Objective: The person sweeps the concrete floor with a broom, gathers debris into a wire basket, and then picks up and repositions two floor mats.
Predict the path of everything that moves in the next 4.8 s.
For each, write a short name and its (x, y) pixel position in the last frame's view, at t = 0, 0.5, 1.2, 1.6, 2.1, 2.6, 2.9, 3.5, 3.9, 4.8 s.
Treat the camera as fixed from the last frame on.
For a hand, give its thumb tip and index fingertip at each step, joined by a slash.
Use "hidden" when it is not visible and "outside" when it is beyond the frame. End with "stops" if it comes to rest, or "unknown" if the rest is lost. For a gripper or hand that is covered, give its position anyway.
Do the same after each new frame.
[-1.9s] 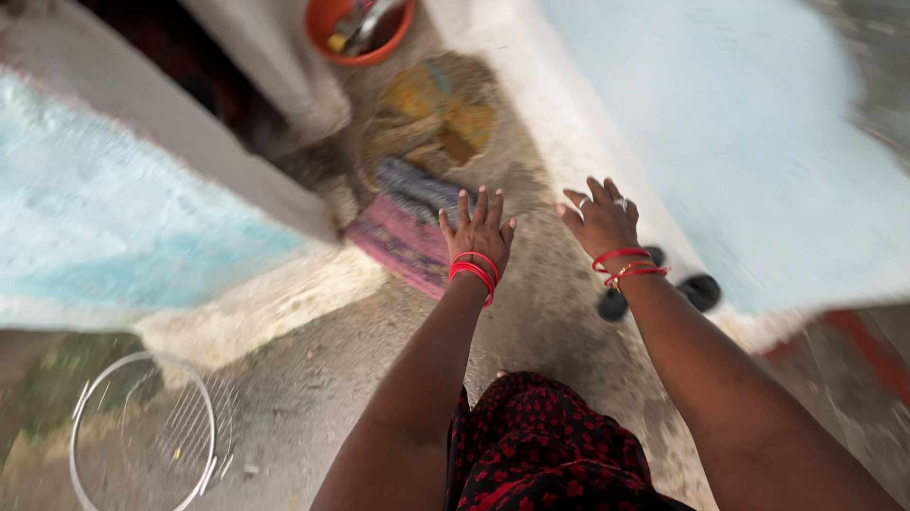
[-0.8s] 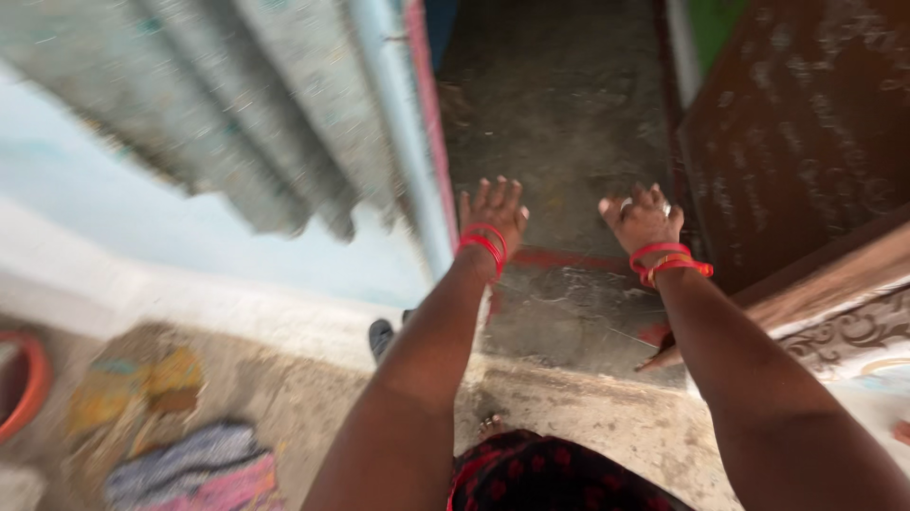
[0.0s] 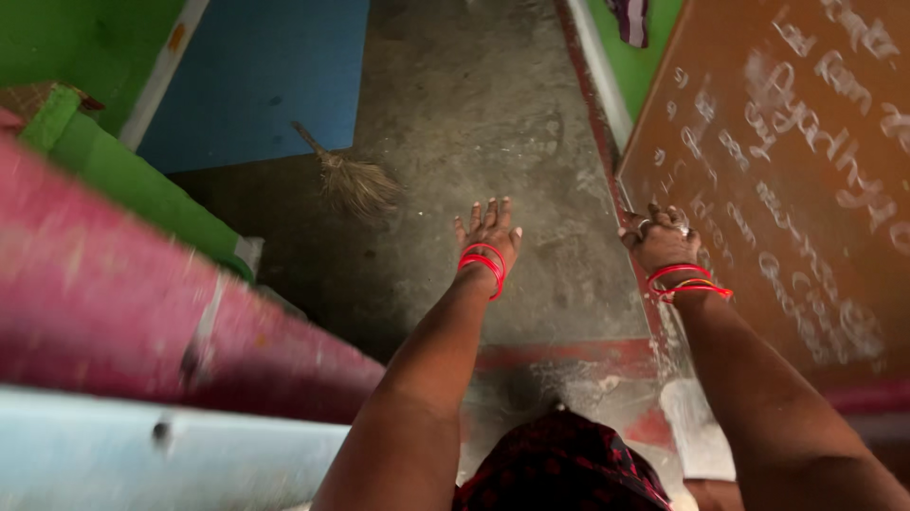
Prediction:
left hand: (516, 231)/(504, 199) (482, 127)/(467, 112) outside outside outside outside outside (236, 13)/(219, 19) (253, 71)/(252, 86) (327, 140)/(331, 151)
right hand: (621, 234)/(630, 214) (550, 123)/(551, 112) outside outside outside outside outside (238, 6)/(227, 12) (250, 67)/(237, 75) (319, 135)/(312, 149)

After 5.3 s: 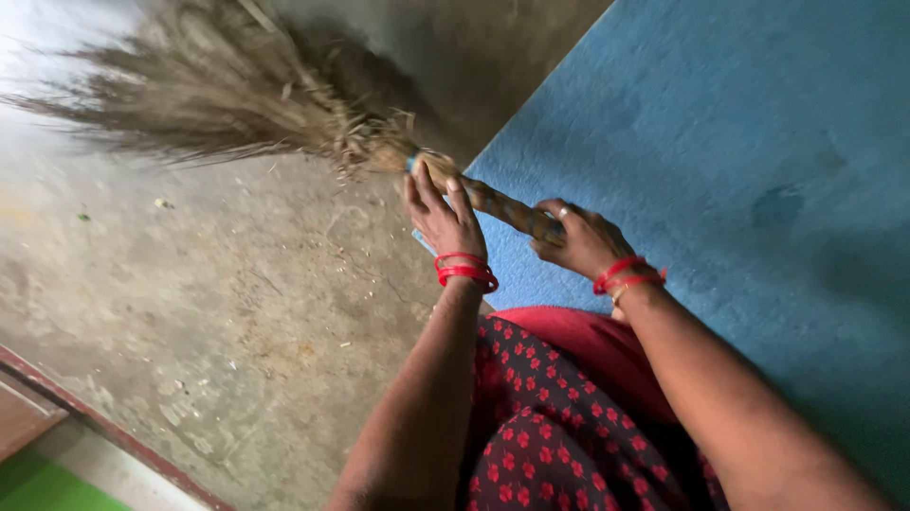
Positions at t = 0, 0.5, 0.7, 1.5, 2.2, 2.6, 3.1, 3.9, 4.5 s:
straw hand broom: (355, 139) outside (660, 120) outside outside outside outside outside outside
left hand: (451, 182)/(418, 166) (568, 220)/(553, 184) (566, 227)/(554, 196) outside/(847, 93) outside outside outside outside outside
right hand: (534, 247)/(539, 213) (780, 301)/(853, 250) (651, 321)/(664, 273) (869, 289)/(884, 252) outside outside outside outside outside

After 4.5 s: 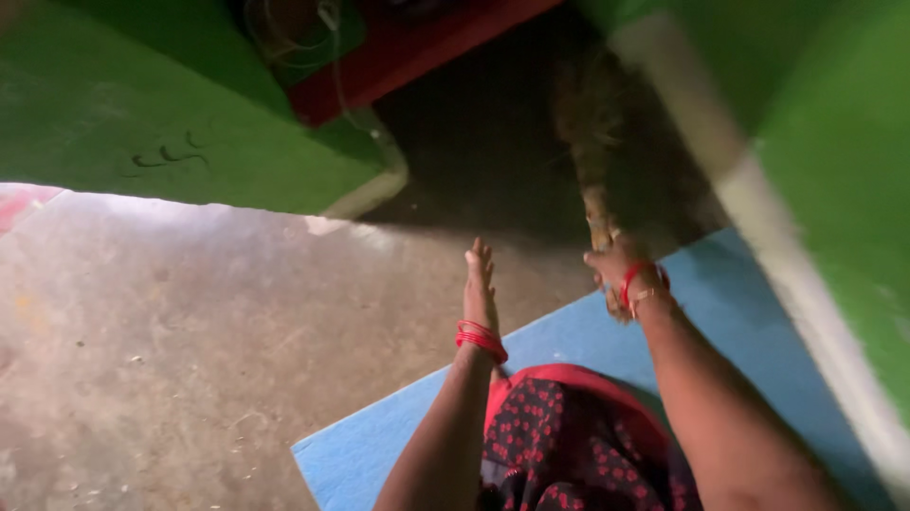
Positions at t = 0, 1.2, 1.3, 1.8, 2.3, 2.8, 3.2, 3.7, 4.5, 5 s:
straw hand broom: (590, 168) (473, 272) (472, 279) (296, 347) (269, 406) (267, 417) (143, 387) (207, 317) (93, 312) (69, 288)
left hand: (465, 252)/(473, 237) (385, 374)/(402, 341) (371, 386)/(389, 353) (279, 421)/(311, 385) (242, 473)/(274, 433) outside/(241, 478) (145, 509)/(188, 458) (155, 405)/(194, 373) (97, 352)/(139, 328) (26, 346)/(74, 324)
right hand: (586, 256)/(594, 237) (566, 397)/(561, 336) (548, 396)/(543, 340) (386, 453)/(381, 395) (331, 489)/(338, 433) (317, 498)/(321, 455) (250, 470)/(254, 410) (287, 383)/(286, 338) (186, 362)/(176, 318) (128, 344)/(134, 303)

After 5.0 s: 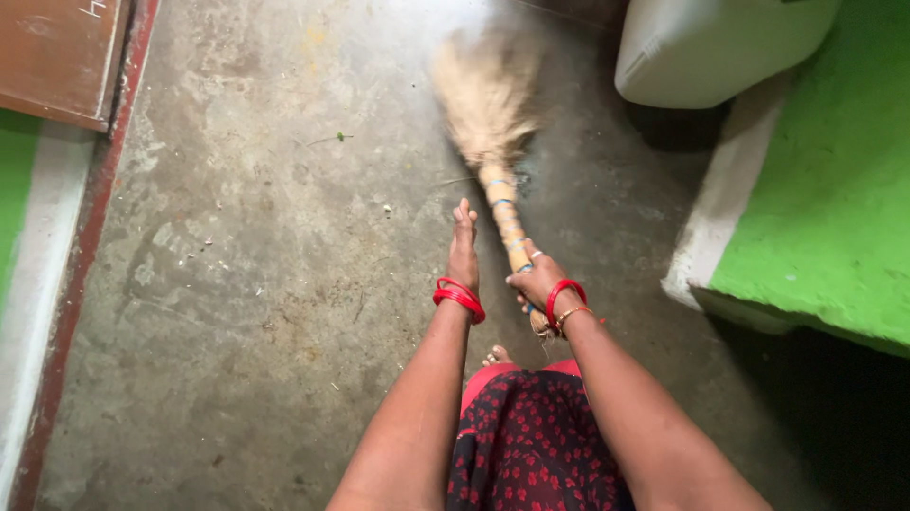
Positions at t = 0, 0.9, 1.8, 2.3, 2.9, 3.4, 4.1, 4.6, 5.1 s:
straw hand broom: (495, 170) (446, 140) (325, 333) outside (436, 402) (517, 379) (459, 390) outside outside
left hand: (454, 215)/(461, 201) (434, 214)/(433, 206) (417, 463)/(416, 422) outside outside/(502, 508) (528, 510)/(514, 463) outside outside outside
right hand: (510, 282)/(527, 237) (501, 237)/(504, 192) (478, 383)/(448, 340) outside (547, 411)/(519, 376) (650, 363)/(631, 351) (553, 398)/(548, 384) outside outside

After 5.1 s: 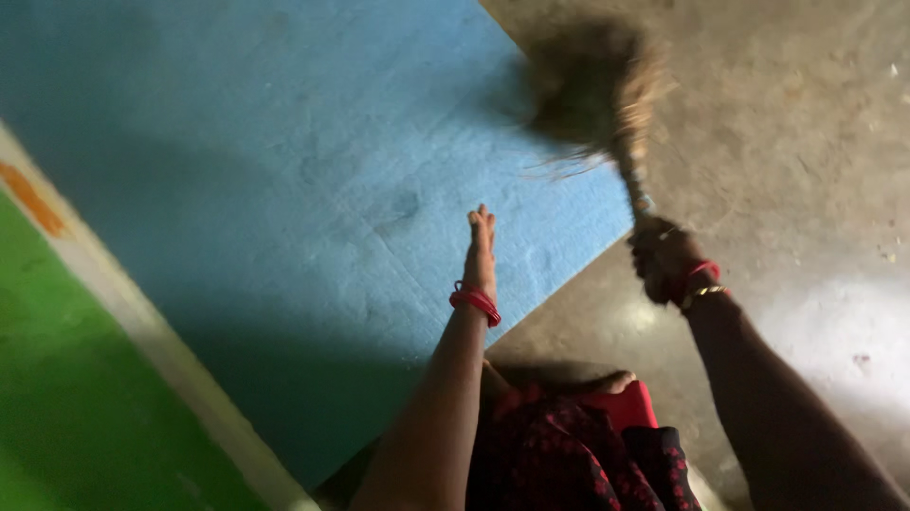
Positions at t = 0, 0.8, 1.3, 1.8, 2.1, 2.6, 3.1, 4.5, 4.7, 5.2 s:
straw hand broom: (628, 139) (362, 155) outside (295, 5) outside outside outside outside outside outside
left hand: (470, 216)/(480, 206) (313, 216)/(330, 210) (388, 46)/(414, 52) outside/(326, 12) outside outside outside outside outside outside
right hand: (633, 237)/(634, 227) (430, 220)/(425, 214) (563, 38)/(574, 30) (368, 80)/(370, 75) (502, 12)/(504, 12) outside outside outside outside outside

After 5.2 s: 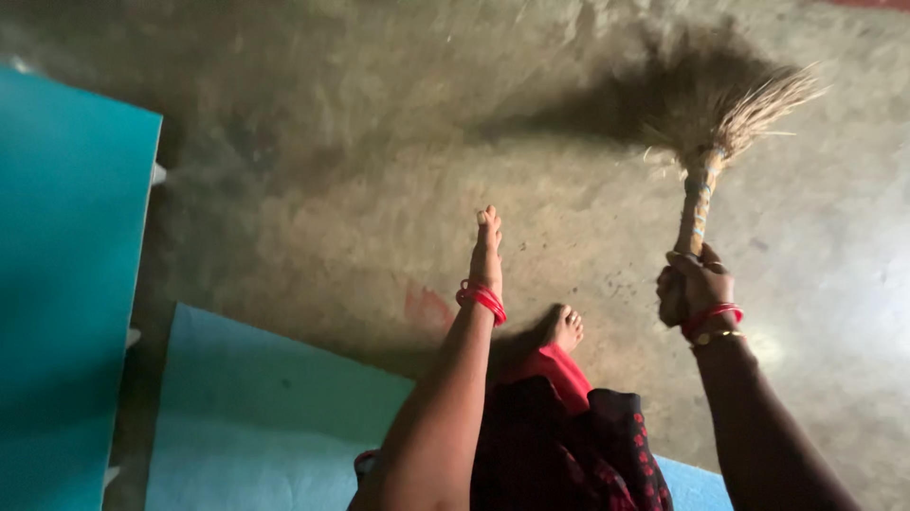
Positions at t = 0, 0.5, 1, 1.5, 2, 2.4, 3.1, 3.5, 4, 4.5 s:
straw hand broom: (707, 159) (489, 116) outside outside (852, 30) outside outside outside outside outside
left hand: (481, 218)/(490, 209) (484, 140)/(471, 135) (499, 57)/(508, 69) outside/(493, 16) (719, 10)/(673, 25) outside outside outside outside outside
right hand: (670, 256)/(677, 247) (538, 223)/(529, 223) (638, 134)/(647, 124) (492, 76)/(487, 70) (835, 147)/(829, 144) (859, 187)/(880, 169) outside outside outside outside

